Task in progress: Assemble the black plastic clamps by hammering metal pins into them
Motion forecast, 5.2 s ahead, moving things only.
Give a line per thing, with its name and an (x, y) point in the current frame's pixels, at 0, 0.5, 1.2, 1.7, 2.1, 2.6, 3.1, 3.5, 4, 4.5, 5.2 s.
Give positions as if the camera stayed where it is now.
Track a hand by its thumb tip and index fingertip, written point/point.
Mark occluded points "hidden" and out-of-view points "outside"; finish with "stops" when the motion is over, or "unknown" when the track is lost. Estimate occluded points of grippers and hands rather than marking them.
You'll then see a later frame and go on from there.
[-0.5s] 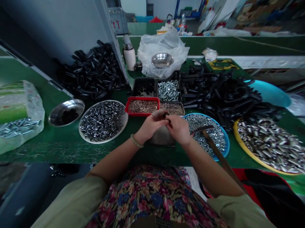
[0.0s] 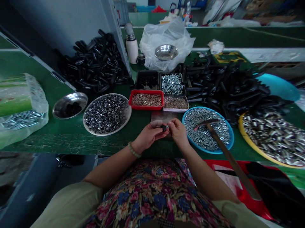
silver bolt: (166, 127) (162, 128) (190, 132) (216, 143) (190, 131) (185, 128) (180, 133) (174, 133) (181, 127) (177, 126) (185, 124)
small black knob: (164, 128) (165, 134) (196, 141) (221, 147) (192, 139) (192, 134) (185, 138) (186, 135) (188, 132) (182, 131) (190, 129)
small metal nut: hidden hidden hidden hidden (189, 126) (183, 126) (178, 131) (173, 133) (180, 126) (177, 126) (184, 124)
left hand: (165, 129)/(166, 125) (127, 106)/(127, 106) (192, 136)/(190, 124) (203, 138)/(204, 139) (189, 127)/(184, 125) (183, 128)/(184, 124) (177, 130)/(177, 127) (174, 130)/(173, 130) (171, 123)/(179, 124) (155, 92)/(160, 90) (125, 91)/(127, 90)
right hand: (167, 123)/(169, 125) (165, 134)/(164, 131) (196, 144)/(191, 134) (221, 149)/(220, 143) (195, 142)/(192, 135) (191, 135)/(189, 130) (185, 138)/(181, 134) (180, 143)/(174, 137) (188, 135)/(185, 128) (183, 132)/(181, 129) (192, 130)/(189, 127)

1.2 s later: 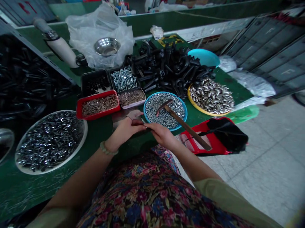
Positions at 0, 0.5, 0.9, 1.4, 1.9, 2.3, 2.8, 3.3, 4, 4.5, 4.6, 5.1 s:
silver bolt: (143, 122) (168, 122) (143, 122) (131, 123) (128, 130) (125, 131) (128, 123) (129, 122) (133, 118) (136, 120) (135, 119) (121, 127)
small black knob: (151, 128) (172, 124) (147, 128) (140, 125) (134, 132) (135, 129) (135, 126) (135, 126) (139, 121) (142, 123) (141, 123) (126, 131)
small metal nut: hidden hidden (141, 117) (126, 122) (125, 129) (124, 132) (127, 122) (129, 122) (133, 118) (136, 120) (135, 119) hidden
glossy black plastic clamp handle: hidden hidden hidden hidden hidden hidden hidden hidden hidden hidden (33, 82) (113, 123)
left hand: (146, 125)/(144, 114) (161, 121)/(162, 122) (140, 118)/(138, 118) (126, 124)/(127, 120) (123, 129)/(124, 125) (124, 129)/(125, 128) (117, 123)/(125, 121) (88, 96)/(97, 92) (68, 104)/(71, 102) (67, 94)/(68, 91) (57, 88)/(53, 81) (119, 123)/(115, 118)
right hand: (152, 131)/(144, 125) (173, 126)/(171, 121) (150, 130)/(145, 125) (138, 127)/(137, 122) (133, 133)/(131, 130) (133, 139)/(126, 136) (134, 128)/(134, 122) (135, 126)/(134, 123) (139, 121)/(139, 118) (142, 124)/(142, 120) (140, 124)/(140, 120) (131, 134)/(121, 130)

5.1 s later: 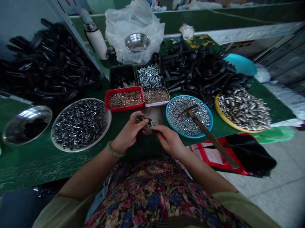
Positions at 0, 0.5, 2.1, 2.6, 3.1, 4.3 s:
wooden-handled hammer: (210, 136) (210, 136) (210, 136) (210, 136) (210, 136) (170, 124)
glossy black plastic clamp handle: (144, 120) (152, 134) (144, 121) (144, 121) (145, 120) (152, 120)
left hand: (150, 121)/(144, 116) (159, 142)/(154, 127) unknown
right hand: (158, 134)/(151, 128) (162, 138)/(159, 126) (133, 96)/(130, 97) (154, 114)/(153, 116) (156, 115)/(155, 117) (163, 119)/(162, 117)

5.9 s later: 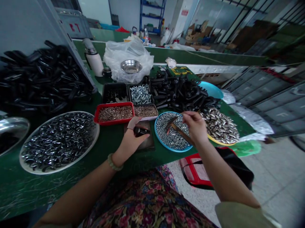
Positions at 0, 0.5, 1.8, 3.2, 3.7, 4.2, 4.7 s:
glossy black plastic clamp handle: (141, 132) (141, 132) (139, 149) (131, 142) (131, 142) (131, 142) (134, 140)
curved black plastic clamp handle: hidden hidden (160, 151) (133, 131) (133, 131) (133, 131) (136, 130)
metal spring: (183, 115) (148, 129) (141, 133) stops
left hand: (148, 134)/(141, 119) (149, 134)/(145, 118) (143, 136)/(144, 134) (121, 115)/(124, 113) (122, 106)/(124, 105) (127, 126)/(128, 120) (131, 133)/(133, 122)
right hand: (186, 114)/(185, 113) (150, 129)/(151, 128) (151, 130)/(153, 136) (127, 110)/(127, 111) (127, 108)/(128, 107) (143, 128)/(144, 129) (148, 132)/(153, 129)

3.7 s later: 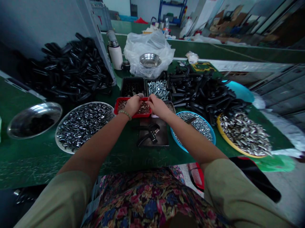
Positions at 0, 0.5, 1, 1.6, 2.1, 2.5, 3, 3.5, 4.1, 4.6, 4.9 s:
wooden-handled hammer: (192, 122) (192, 122) (192, 122) (193, 136) (171, 135) (193, 132) (208, 144) stops
glossy black plastic clamp handle: (146, 137) (146, 137) (150, 137) (152, 137) (151, 136) (152, 137) (146, 134) stops
curved black plastic clamp handle: (151, 127) (151, 127) (153, 126) (156, 127) (155, 127) (149, 127) (157, 138) stops
metal spring: (156, 131) (156, 131) (157, 131) (158, 131) (157, 132) (157, 131) (152, 126) stops
left hand: (141, 101)/(143, 100) (146, 122)/(147, 115) (148, 129)/(151, 118) (153, 131)/(156, 130) (148, 139)/(151, 128) (148, 138)/(154, 131) (148, 130)/(143, 132) (162, 107)/(162, 107) (153, 106)/(154, 106) (149, 128)/(149, 128) (151, 129)/(148, 129)
right hand: (147, 104)/(147, 102) (160, 125)/(160, 127) (165, 130)/(170, 127) (187, 130)/(185, 125) (165, 131)/(162, 126) (189, 128)/(190, 122) (165, 110)/(166, 109) (163, 111)/(162, 111) (154, 119)/(155, 120) stops

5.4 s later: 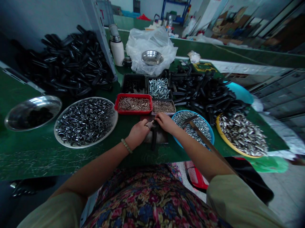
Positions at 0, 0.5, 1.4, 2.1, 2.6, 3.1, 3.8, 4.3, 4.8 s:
wooden-handled hammer: (207, 142) (207, 142) (170, 127) (177, 132) (180, 134) (182, 137) (180, 138) (179, 138) (175, 139)
left hand: (150, 128)/(150, 128) (152, 134)/(153, 131) (151, 135)/(153, 130) (148, 122)/(148, 118) (162, 103)/(161, 104) (162, 104)/(162, 106) (157, 128)/(155, 128) (156, 130)/(154, 129) (151, 136)/(152, 127)
right hand: (155, 118)/(155, 120) (160, 120)/(157, 118) (171, 127)/(166, 122) (171, 130)/(166, 123) (179, 131)/(174, 128) (181, 134)/(176, 131) (178, 135)/(173, 132) (178, 136)/(173, 134) (173, 140)/(168, 133)

